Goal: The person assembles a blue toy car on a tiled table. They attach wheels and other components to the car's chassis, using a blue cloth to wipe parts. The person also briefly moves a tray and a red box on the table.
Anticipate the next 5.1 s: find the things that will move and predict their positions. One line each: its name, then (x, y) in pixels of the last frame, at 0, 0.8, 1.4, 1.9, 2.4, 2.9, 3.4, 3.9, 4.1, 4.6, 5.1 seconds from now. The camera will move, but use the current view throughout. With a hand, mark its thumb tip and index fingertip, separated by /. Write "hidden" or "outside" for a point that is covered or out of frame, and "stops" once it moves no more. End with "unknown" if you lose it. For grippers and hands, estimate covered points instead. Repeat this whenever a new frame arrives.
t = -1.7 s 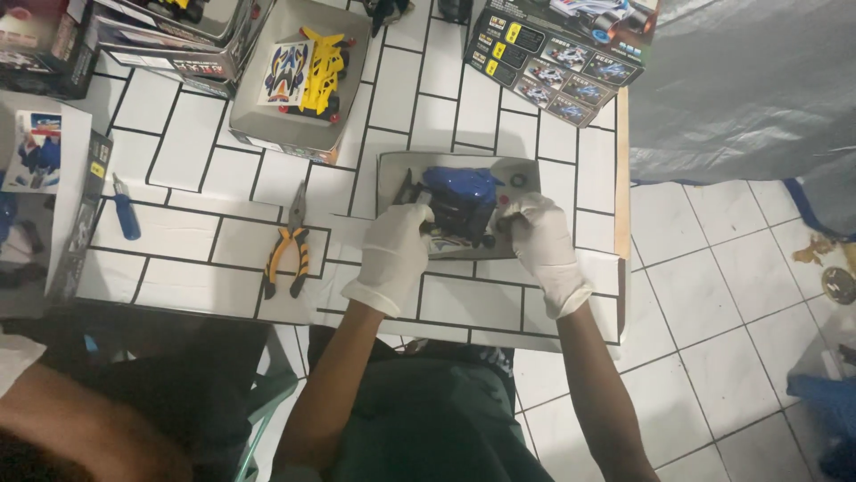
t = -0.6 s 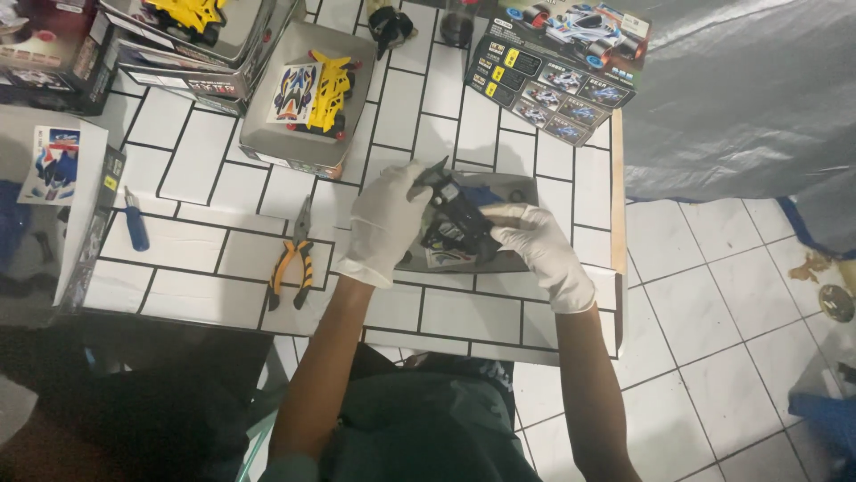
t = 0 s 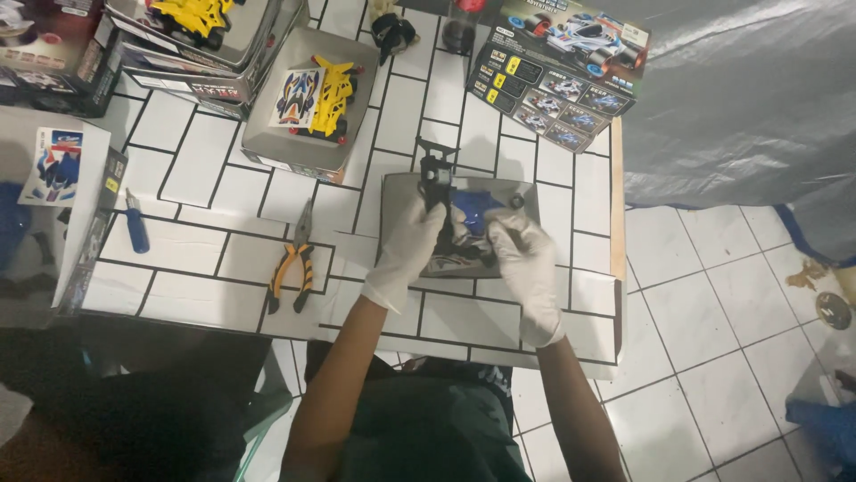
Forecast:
black toy car chassis: (436, 191) (444, 238) (450, 241) (446, 227) (427, 202) (464, 215) (452, 232) (444, 234) (442, 239) (426, 231) (431, 236)
left hand: (465, 202)/(452, 193) (470, 242)/(464, 225) (476, 244)/(465, 231) (463, 234)/(449, 215) (431, 194)/(419, 192) (457, 231)/(450, 210) (455, 221)/(434, 214) (430, 234)/(425, 244) (434, 234)/(428, 245) (424, 208)/(404, 201) (421, 225)/(405, 211)
right hand: (482, 228)/(482, 223) (455, 229)/(447, 212) (460, 223)/(455, 218) (485, 204)/(485, 187) (467, 238)/(458, 226) (485, 192)/(486, 193) (468, 212)/(473, 199) (456, 219)/(454, 209) (456, 215)/(456, 218) (459, 222)/(454, 218) (450, 233)/(452, 229)

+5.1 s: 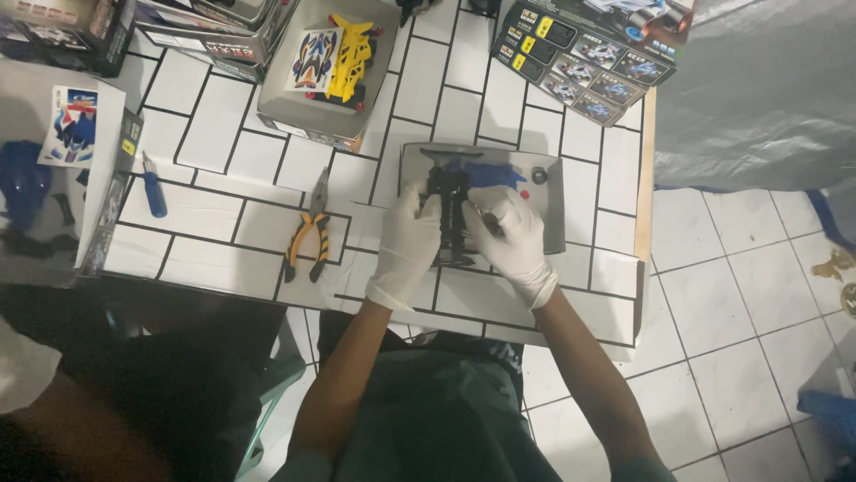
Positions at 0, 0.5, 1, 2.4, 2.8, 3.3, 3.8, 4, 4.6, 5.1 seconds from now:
black toy car chassis: (451, 209) (450, 209) (454, 210) (456, 198) (460, 208) (454, 203) (461, 205) (463, 206) (482, 176) (499, 184)
left hand: (440, 197)/(424, 183) (441, 197)/(433, 194) (446, 200)/(444, 225) (449, 193)/(443, 176) (459, 202)/(446, 186) (464, 203)/(454, 200) (462, 214)/(460, 209) (464, 216)/(458, 196) (470, 181)/(468, 157) (472, 195)/(484, 174)
right hand: (470, 207)/(472, 202) (475, 204)/(485, 194) (471, 211)/(475, 198) (464, 237)/(468, 202) (481, 200)/(484, 191) (471, 196)/(474, 192) (475, 205)/(480, 211) (475, 205)/(474, 214) (482, 190)/(493, 187) (514, 183)/(536, 158)

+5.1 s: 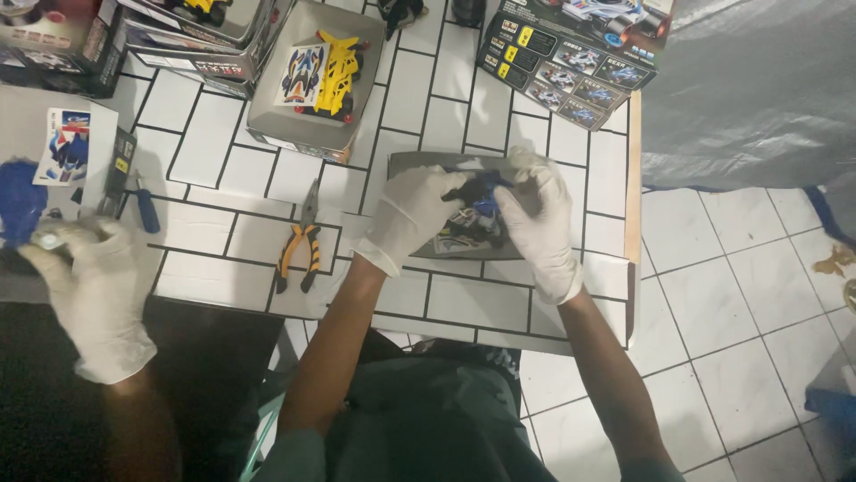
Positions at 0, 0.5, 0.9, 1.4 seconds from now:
black toy car chassis: (476, 189) (460, 212) (447, 211) (447, 211)
left hand: (458, 200)/(469, 179) (446, 209)/(436, 175) (438, 221)/(427, 188) (456, 259)/(382, 191)
right hand: (499, 187)/(519, 162) (499, 216)/(502, 201) (545, 206)/(557, 188) (546, 225)/(546, 200)

